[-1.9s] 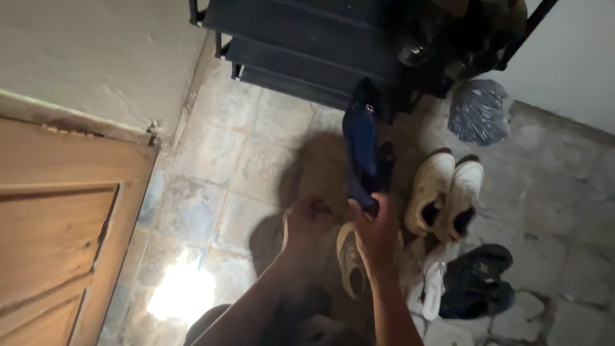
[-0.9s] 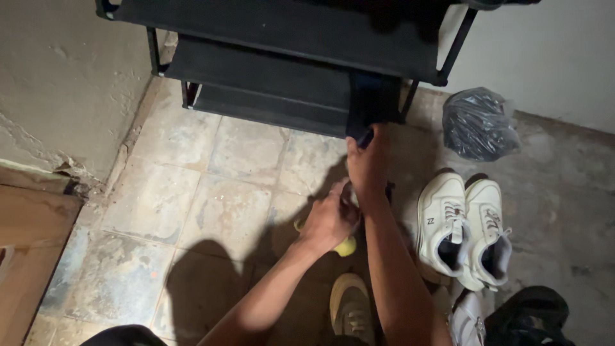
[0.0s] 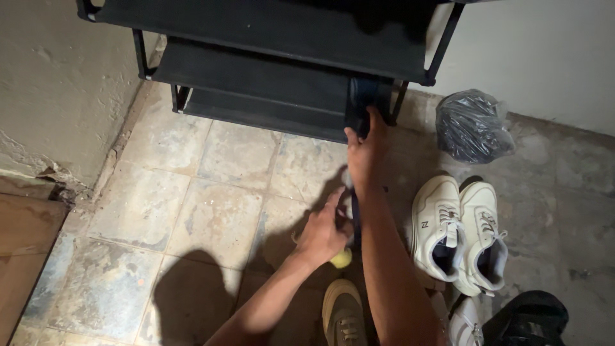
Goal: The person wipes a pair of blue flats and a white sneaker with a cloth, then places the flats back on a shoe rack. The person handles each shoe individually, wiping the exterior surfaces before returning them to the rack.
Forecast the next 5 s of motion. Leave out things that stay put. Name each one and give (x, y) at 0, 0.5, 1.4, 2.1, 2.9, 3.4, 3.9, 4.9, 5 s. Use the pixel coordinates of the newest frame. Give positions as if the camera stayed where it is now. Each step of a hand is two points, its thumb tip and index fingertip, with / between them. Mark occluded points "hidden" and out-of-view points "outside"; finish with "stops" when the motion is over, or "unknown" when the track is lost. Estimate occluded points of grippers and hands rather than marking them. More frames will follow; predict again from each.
navy blue pointed flat shoe: (365, 104) (369, 103) (375, 137) stops
navy blue pointed flat shoe: (356, 216) (356, 216) (356, 216) (369, 225) outside hidden hidden hidden hidden
yellow-green cleaning cloth: (340, 258) (340, 260) (330, 254) (305, 277) (274, 296) outside outside outside outside
left hand: (347, 227)/(340, 184) (347, 230)/(341, 187) (327, 222)/(320, 190) (308, 246)/(299, 221) (259, 233)/(276, 214) (248, 296)/(269, 244) (309, 317)/(200, 295) (289, 314)/(195, 256) (267, 305)/(181, 220)
right hand: (346, 126)/(372, 105) (347, 127)/(380, 103) (372, 195)/(393, 181) (347, 238)/(374, 217) (278, 253)/(317, 195) (290, 281)/(271, 224) (321, 224)/(266, 220) (313, 259)/(270, 222) (300, 246)/(281, 202)

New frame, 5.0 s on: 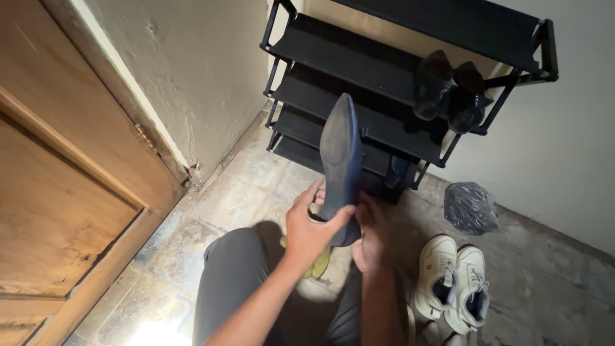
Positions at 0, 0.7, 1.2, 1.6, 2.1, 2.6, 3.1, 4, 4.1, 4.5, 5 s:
navy blue pointed flat shoe: (341, 171) (313, 173) (307, 170) (305, 157) (319, 160) (322, 168) (335, 162) (317, 180) (317, 181) (304, 185) (295, 168)
yellow-green cleaning cloth: (317, 263) (310, 277) (315, 251) (319, 251) (323, 274) (369, 248) (353, 248) (326, 257) (324, 251) (334, 208) (314, 258)
left hand: (351, 211)/(323, 180) (288, 200)/(333, 199) (283, 185)/(318, 177) (285, 171)/(311, 167) (293, 172)/(321, 170) (295, 188)/(327, 187) (312, 193)/(326, 171) (305, 186)/(315, 186) (306, 190)/(316, 189) (292, 195)/(301, 192) (290, 176)/(299, 177)
right hand: (359, 208)/(351, 192) (311, 249)/(348, 210) (320, 247)/(337, 226) (343, 244)/(330, 237) (337, 259)/(323, 246) (377, 254)/(368, 225) (355, 246)/(355, 231) (305, 273)/(321, 248) (302, 265)/(317, 237) (330, 206)/(336, 182) (304, 280)/(301, 248)

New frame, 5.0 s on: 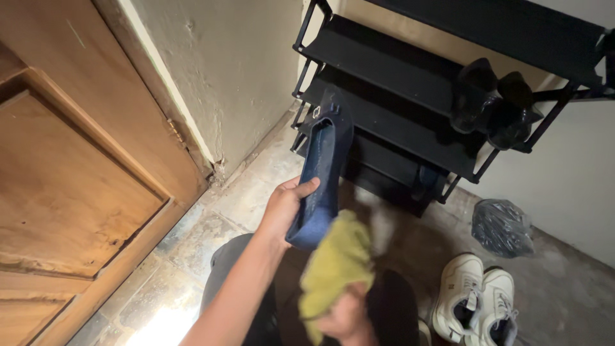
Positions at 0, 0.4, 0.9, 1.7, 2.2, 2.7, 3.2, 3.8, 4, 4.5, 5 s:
navy blue pointed flat shoe: (323, 173) (321, 152) (338, 172) (327, 165) (341, 214) (321, 232) (318, 226) (322, 225) (321, 222) stops
yellow-green cleaning cloth: (336, 267) (324, 235) (350, 209) (324, 257) (380, 236) (417, 197) (381, 237) (404, 182) (400, 203) (382, 198) (390, 209)
left hand: (317, 181)/(327, 182) (311, 188)/(322, 188) (319, 209)/(332, 202) (318, 198)/(330, 196) (328, 225)/(336, 226) (301, 230)/(308, 206) (291, 228)/(297, 200) (280, 235)/(294, 200) (286, 231)/(295, 196) (280, 235)/(290, 197) (280, 241)/(287, 199)
right hand: (325, 290)/(324, 256) (307, 258)/(304, 231) (328, 223)/(333, 201) (302, 270)/(308, 241) (341, 256)/(353, 222) (449, 220)/(424, 186) (407, 256)/(382, 211) (415, 183)/(392, 171) (417, 222)/(410, 196) (366, 216)/(368, 205) (364, 217)/(371, 212)

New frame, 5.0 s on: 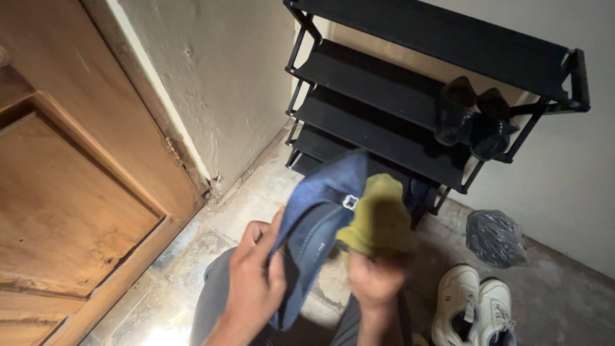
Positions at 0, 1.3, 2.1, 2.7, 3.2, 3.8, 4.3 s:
navy blue pointed flat shoe: (313, 229) (312, 240) (311, 231) (308, 229) (311, 232) (318, 228) (313, 171)
yellow-green cleaning cloth: (379, 219) (368, 209) (382, 211) (373, 215) (375, 216) (379, 212) (375, 166)
left hand: (275, 252)/(282, 211) (280, 263)/(286, 221) (280, 261)/(281, 218) (278, 263)/(279, 218) (282, 265)/(287, 220) (294, 235)/(291, 210) (282, 203)/(276, 163)
right hand: (355, 228)/(361, 222) (352, 211)/(360, 198) (352, 232)/(362, 219) (345, 230)/(352, 216) (346, 218)/(352, 206) (370, 229)/(379, 231) (347, 175)/(361, 161)

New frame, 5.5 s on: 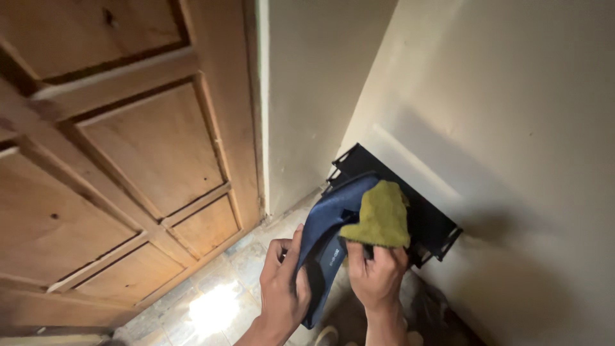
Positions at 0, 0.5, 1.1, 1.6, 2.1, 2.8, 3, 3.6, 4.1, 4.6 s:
navy blue pointed flat shoe: (327, 235) (305, 286) (379, 337) outside outside (442, 328) outside outside outside outside
yellow-green cleaning cloth: (381, 217) (370, 301) outside outside outside outside outside outside outside outside
left hand: (297, 266)/(301, 227) (274, 324)/(277, 286) outside outside outside outside outside outside outside outside
right hand: (352, 232)/(356, 220) (322, 309)/(327, 291) outside outside outside outside outside outside outside outside

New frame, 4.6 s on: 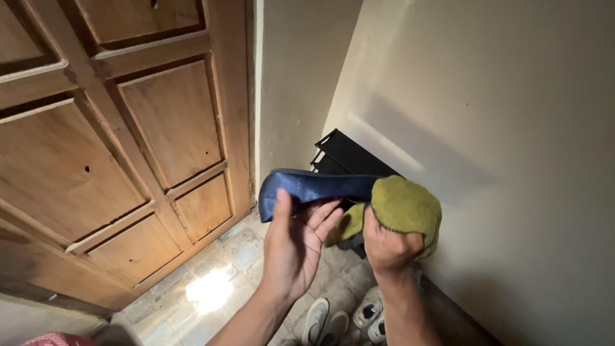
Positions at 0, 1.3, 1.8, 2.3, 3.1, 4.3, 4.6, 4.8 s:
navy blue pointed flat shoe: (327, 188) (322, 188) (310, 186) (316, 184) (313, 188) (322, 191) (322, 175) (328, 197)
yellow-green cleaning cloth: (402, 210) (387, 202) (348, 208) (366, 199) (345, 203) (350, 206) (334, 211) (364, 205)
left hand: (283, 198)/(314, 196) (283, 203)/(302, 180) (289, 203)/(313, 193) (296, 198)/(317, 184) (332, 215)/(342, 216) (301, 201)/(339, 206) (303, 215)/(327, 214) (302, 214)/(327, 232)
right hand: (377, 194)/(386, 188) (383, 203)/(383, 187) (318, 235)/(323, 212) (328, 227)/(324, 210) (323, 262)/(324, 221) (321, 242)/(320, 234) (301, 257)/(308, 234) (358, 216)/(355, 193)

